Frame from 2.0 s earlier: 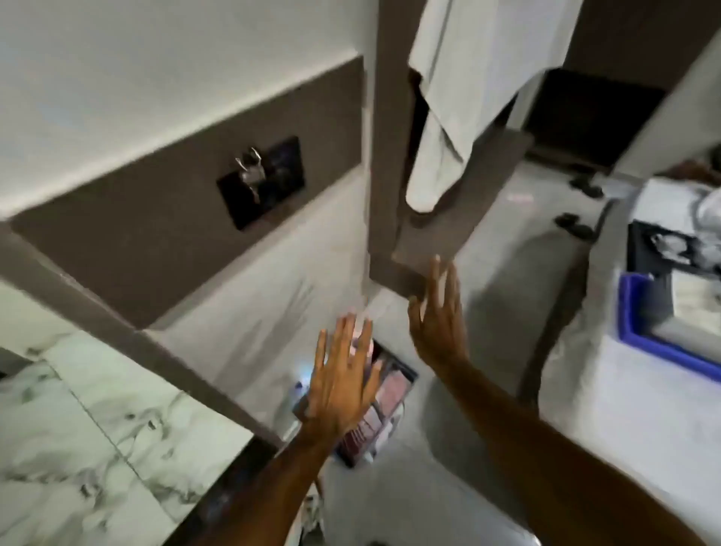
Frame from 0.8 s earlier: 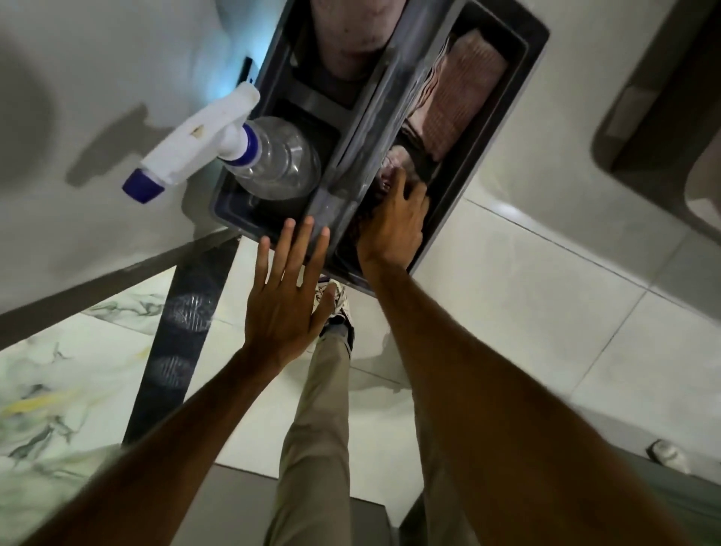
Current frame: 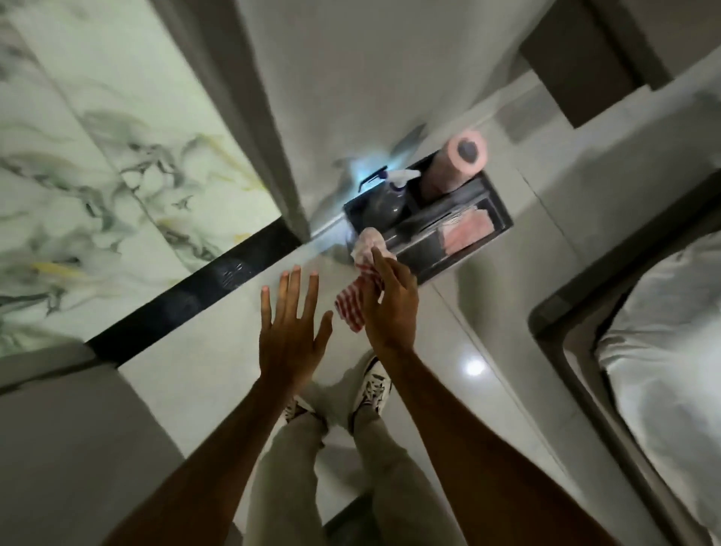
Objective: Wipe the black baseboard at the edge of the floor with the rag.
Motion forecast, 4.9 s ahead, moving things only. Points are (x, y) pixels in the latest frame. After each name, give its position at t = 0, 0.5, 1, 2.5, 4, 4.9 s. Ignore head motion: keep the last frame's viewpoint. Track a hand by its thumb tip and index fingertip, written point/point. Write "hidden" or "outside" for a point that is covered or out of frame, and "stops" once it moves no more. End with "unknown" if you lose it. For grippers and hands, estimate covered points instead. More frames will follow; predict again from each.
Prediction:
red-and-white checkered rag: (363, 276) (203, 299) (256, 261) (225, 262) (240, 305) (250, 258)
left hand: (329, 312)/(310, 278) (178, 364)/(159, 341) (252, 321)/(241, 305) (239, 313)/(227, 301) (229, 326)/(213, 314) (239, 312)/(226, 298)
right hand: (363, 279)/(375, 251) (218, 290)/(222, 274) (271, 251)/(281, 244) (227, 273)/(224, 256) (241, 319)/(233, 304) (259, 265)/(257, 248)

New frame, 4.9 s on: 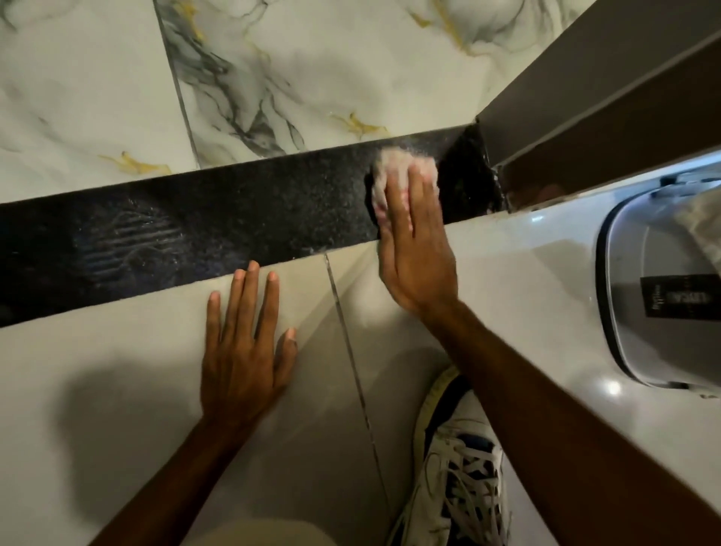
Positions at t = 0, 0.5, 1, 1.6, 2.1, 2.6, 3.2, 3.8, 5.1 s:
red-and-white checkered rag: (403, 184) (313, 172) (231, 214) (149, 260) (100, 281) (26, 298) (24, 250) outside (419, 190)
left hand: (285, 324)/(264, 275) (279, 325)/(258, 276) (223, 371)/(186, 327) (161, 387)/(116, 351) (146, 394)/(98, 358) (107, 407)/(45, 380) (96, 408)/(26, 390) (72, 419)/outside (301, 318)/(276, 266)
right hand: (391, 219)/(406, 171) (302, 217)/(306, 161) (234, 260)/(231, 208) (161, 313)/(135, 259) (131, 332)/(86, 283) (67, 347)/(19, 302) (53, 300)/(14, 249) outside (396, 224)/(418, 179)

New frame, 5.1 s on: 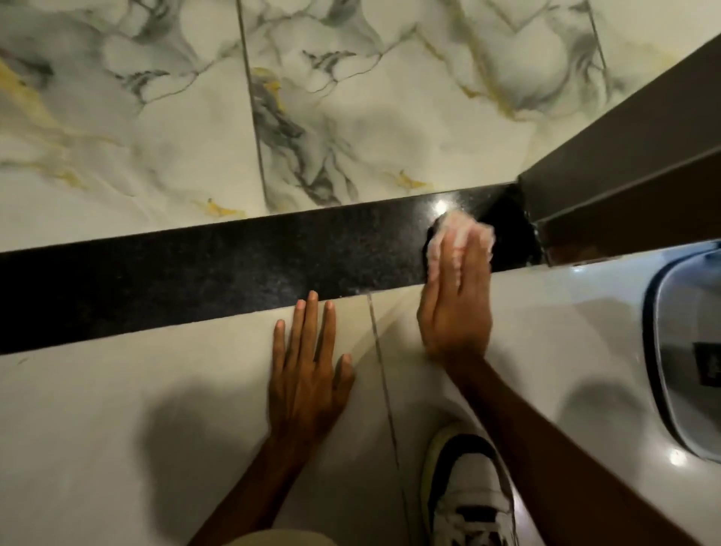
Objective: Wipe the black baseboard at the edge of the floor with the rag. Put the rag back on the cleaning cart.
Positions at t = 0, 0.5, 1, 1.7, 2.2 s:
red-and-white checkered rag: (460, 242) (499, 228) (443, 359) hidden hidden
left hand: (342, 352)/(324, 303) (341, 348)/(326, 298) (387, 456)/(353, 347) unknown
right hand: (437, 272)/(460, 232) (473, 256)/(503, 221) (447, 391)/(467, 336) unknown

